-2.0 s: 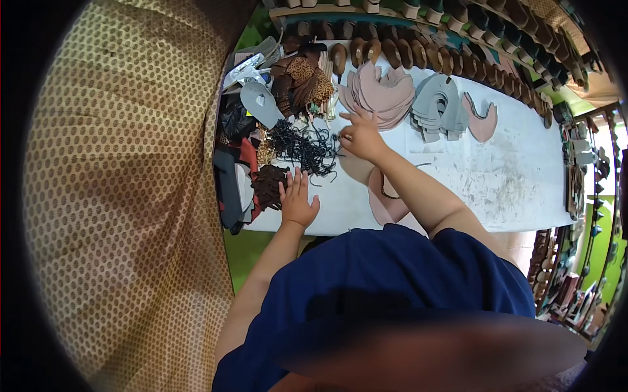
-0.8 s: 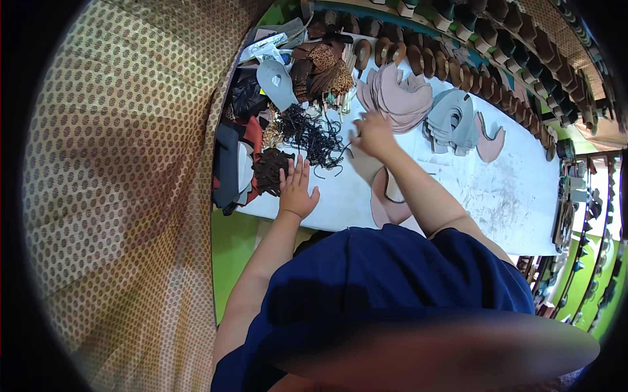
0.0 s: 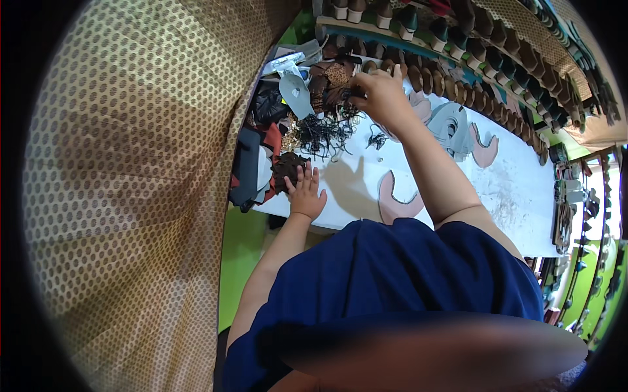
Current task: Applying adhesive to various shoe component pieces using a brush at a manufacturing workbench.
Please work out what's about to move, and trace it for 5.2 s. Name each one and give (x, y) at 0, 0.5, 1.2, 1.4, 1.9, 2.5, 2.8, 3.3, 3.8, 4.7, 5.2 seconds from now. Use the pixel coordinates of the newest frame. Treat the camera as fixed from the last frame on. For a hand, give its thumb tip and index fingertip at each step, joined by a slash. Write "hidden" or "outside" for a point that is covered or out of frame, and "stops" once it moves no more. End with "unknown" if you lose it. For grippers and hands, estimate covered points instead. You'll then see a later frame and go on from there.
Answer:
bunch of thin black strips: (344, 102) (358, 167) stops
left hand: (323, 192)/(314, 166) (307, 203)/(288, 173) (303, 205)/(285, 175) (302, 202)/(285, 174) (368, 198)/(358, 172) (402, 211)/(400, 186) (401, 211)/(400, 188) (404, 214)/(408, 197) (405, 213)/(407, 196) (406, 211)/(409, 196) (404, 211)/(400, 184)
right hand: (357, 98)/(355, 85) (351, 162)/(347, 155) (344, 149)/(344, 147) (377, 155)/(378, 151) (426, 186)/(425, 183) (419, 187)/(418, 185) (414, 189)/(414, 188) (413, 197)/(414, 195) (413, 196)/(413, 193) (421, 193)/(415, 183) (419, 197)/(412, 184)

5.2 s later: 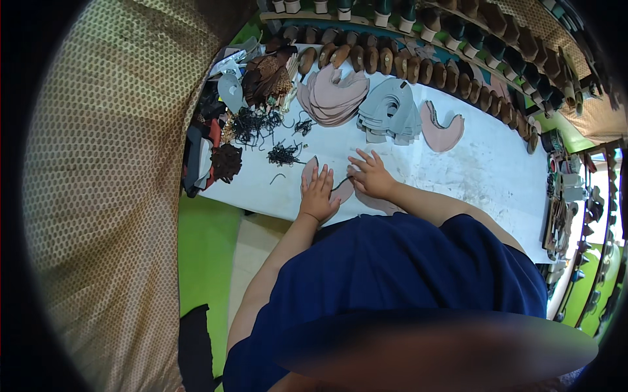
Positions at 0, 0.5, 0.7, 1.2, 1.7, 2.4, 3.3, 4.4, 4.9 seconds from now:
left hand: (339, 199)/(331, 170) (277, 184)/(269, 172) (253, 198)/(235, 188) (257, 198)/(248, 177) (255, 199)/(253, 175) unknown
right hand: (357, 184)/(348, 170) (359, 192)/(353, 169) (365, 190)/(361, 166) (346, 194)/(347, 169) (328, 205)/(343, 181) (313, 197)/(328, 178) (316, 193)/(326, 172) (320, 198)/(323, 174) unknown

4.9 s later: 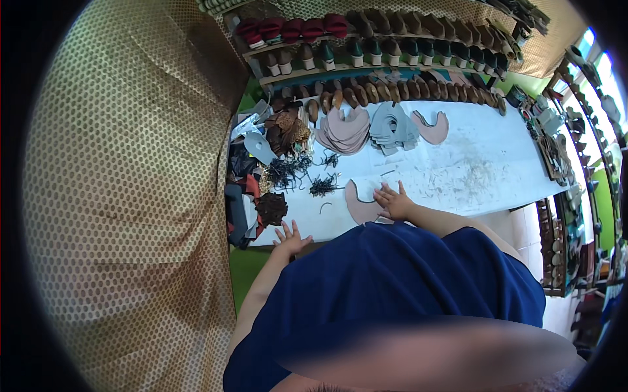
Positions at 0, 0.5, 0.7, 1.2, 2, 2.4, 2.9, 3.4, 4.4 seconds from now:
pink U-shaped shoe upper: (363, 210) (364, 212) (363, 213) (371, 190) (442, 109) (428, 136) (432, 136) stops
pink U-shaped shoe upper: (347, 129) (347, 129) (347, 129) (347, 129) (347, 129) (347, 129) (347, 129) (345, 133) (339, 120)

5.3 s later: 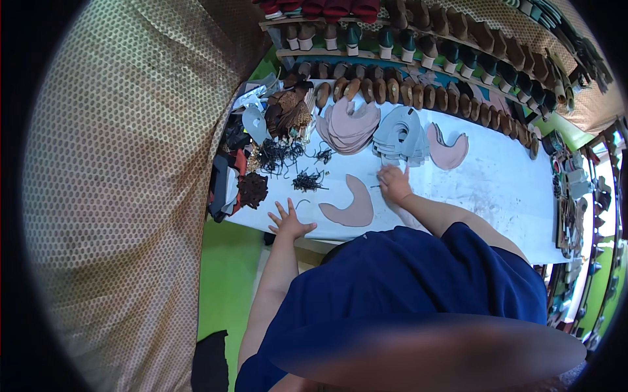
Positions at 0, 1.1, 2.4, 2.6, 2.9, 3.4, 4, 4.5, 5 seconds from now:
short thin black strip: (376, 186) (366, 193) (327, 190) (330, 195) (335, 204) (333, 206) stops
curved thin black strip: (302, 201) (302, 201) (302, 201) (302, 201) (302, 201) (302, 201) (302, 201) (305, 200) (325, 205)
left hand: (317, 228)/(287, 199) (318, 228)/(287, 199) (324, 223)/(327, 205) (325, 228)/(327, 208) (326, 226)/(333, 207) (325, 227)/(332, 206) (322, 222)/(327, 200) (301, 209)/(301, 208) (329, 212)/(330, 207)
right hand: (381, 184)/(378, 175) (372, 195)/(373, 194) (336, 208)/(337, 207) (347, 205)/(348, 203) (343, 208)/(343, 205) (339, 208)/(338, 195) (347, 210)/(344, 203) (350, 204)/(348, 198) (333, 212)/(333, 209)

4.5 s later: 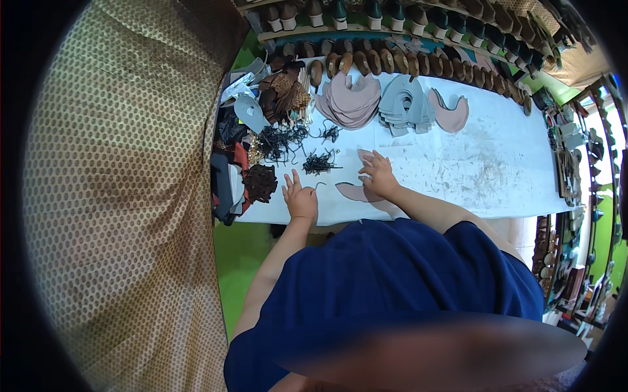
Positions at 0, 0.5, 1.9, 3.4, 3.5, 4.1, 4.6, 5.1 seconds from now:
curved thin black strip: (319, 183) (345, 184) (363, 152) (347, 152) stops
thin black strip: hidden hidden hidden (361, 132) (368, 138) (369, 147) (366, 149) (367, 173)
left hand: (314, 193)/(314, 192) (348, 191)/(347, 186) (301, 195)/(289, 178) (303, 195)/(292, 177) unknown
right hand: (365, 179)/(362, 174) (350, 191)/(349, 187) (362, 158)/(364, 157) (361, 134)/(362, 132) (369, 141)/(370, 138) (374, 151)/(371, 149) (370, 149)/(367, 146) (371, 173)/(372, 172)

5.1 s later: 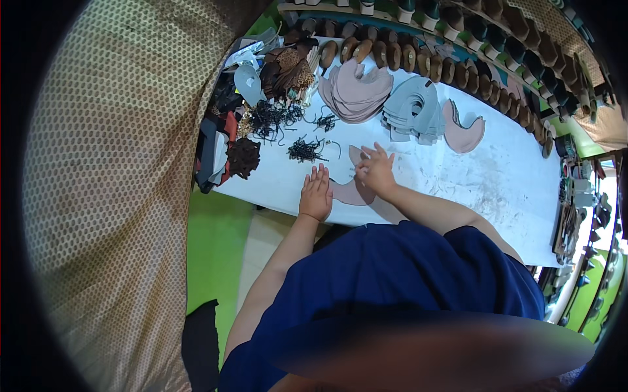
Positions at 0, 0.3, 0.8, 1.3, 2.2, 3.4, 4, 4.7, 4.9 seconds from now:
thin black strip: (355, 170) (340, 183) (340, 183) (347, 178) (346, 185) stops
left hand: (330, 190)/(326, 168) (332, 190)/(328, 167) (334, 193)/(337, 175) (333, 194)/(339, 182) (333, 193)/(339, 181) (337, 199)/(346, 183) (336, 199)/(346, 183) (334, 195)/(326, 166) (334, 195)/(325, 167)
right hand: (359, 171)/(361, 171) (346, 185)/(346, 185) (343, 185)/(345, 186) (357, 177)/(356, 175) (358, 189)/(360, 182) (355, 177)/(354, 161) (356, 174)/(354, 160) (343, 147)/(343, 144) (340, 144)/(340, 143)

